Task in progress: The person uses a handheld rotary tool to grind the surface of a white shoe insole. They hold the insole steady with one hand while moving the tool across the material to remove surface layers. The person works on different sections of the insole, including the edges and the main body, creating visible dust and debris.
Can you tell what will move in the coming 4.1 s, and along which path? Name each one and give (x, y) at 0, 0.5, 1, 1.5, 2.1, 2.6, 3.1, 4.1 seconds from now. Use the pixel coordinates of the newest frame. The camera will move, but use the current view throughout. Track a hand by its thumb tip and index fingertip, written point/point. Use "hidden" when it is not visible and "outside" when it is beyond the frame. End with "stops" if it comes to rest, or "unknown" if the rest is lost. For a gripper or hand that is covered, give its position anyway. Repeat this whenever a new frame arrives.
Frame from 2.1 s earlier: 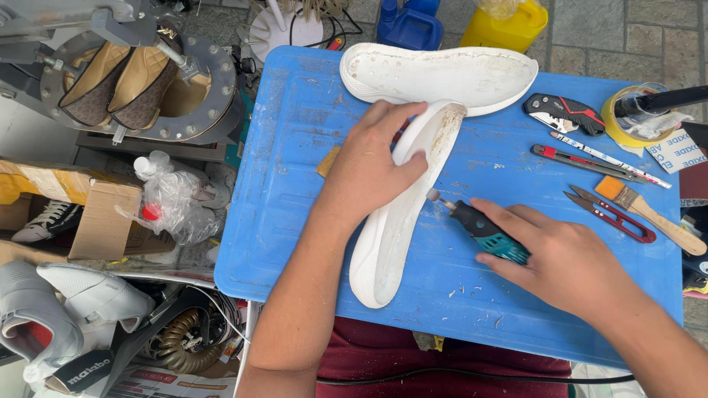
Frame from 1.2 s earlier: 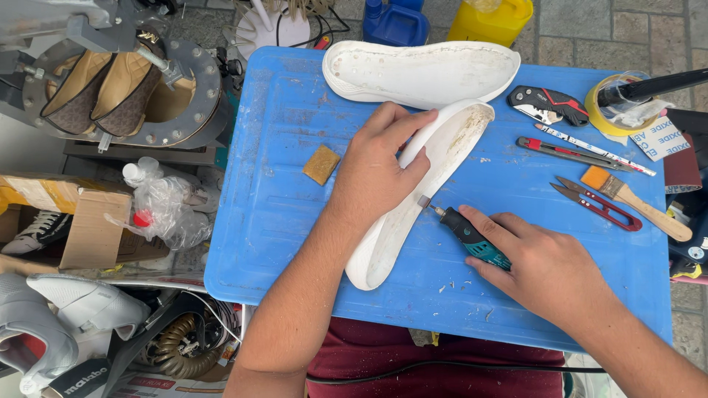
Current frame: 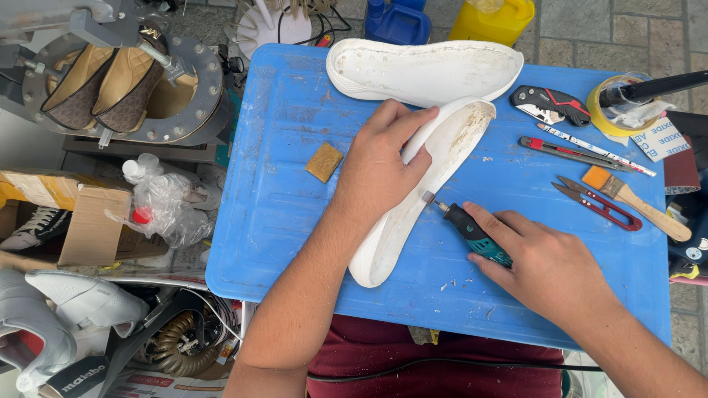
teal and black rotary tool: (493, 247) (486, 255) (492, 252) (490, 255) (487, 259) (489, 257) stops
right hand: (473, 261)/(463, 202) (466, 269)/(454, 209) (472, 265)/(461, 206) (472, 269)/(458, 210) (466, 272)/(454, 215) (472, 272)/(458, 213) (472, 272)/(459, 213) (477, 270)/(463, 209)

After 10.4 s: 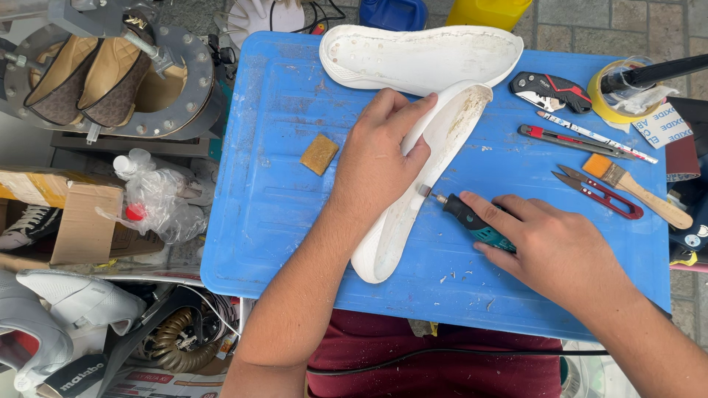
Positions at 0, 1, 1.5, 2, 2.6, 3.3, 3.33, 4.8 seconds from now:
white shoe sole: (417, 182) (416, 183) (416, 182) (418, 166) (457, 153) (466, 166) (465, 168) (429, 163)
teal and black rotary tool: (493, 237) (488, 249) (485, 254) (537, 247) (576, 234) (600, 238) (600, 238) (499, 226)
left hand: (422, 145)/(436, 94) (421, 145)/(433, 94) (420, 144)/(432, 95) (402, 154)/(416, 81) (429, 138)/(439, 84) (446, 150)/(454, 100) (446, 153)/(453, 97) (433, 122)/(440, 88)
right hand: (480, 252)/(460, 195) (468, 265)/(454, 207) (467, 270)/(451, 211) (515, 272)/(509, 202) (589, 249)/(549, 183) (610, 261)/(574, 185) (609, 261)/(573, 186) (473, 244)/(463, 189)

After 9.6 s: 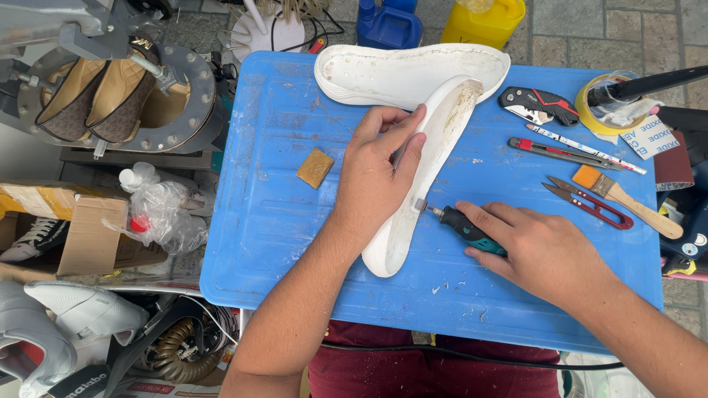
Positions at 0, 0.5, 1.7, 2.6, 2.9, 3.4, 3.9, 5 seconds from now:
teal and black rotary tool: (491, 243) (487, 249) (493, 240) (490, 245) (489, 244) (486, 250) (490, 245) (486, 257)
right hand: (471, 257)/(459, 205) (466, 262)/(450, 208) (471, 254)/(458, 201) (471, 260)/(454, 207) (470, 260)/(454, 206) (466, 264)/(451, 211) (470, 259)/(455, 208) (467, 270)/(450, 218)

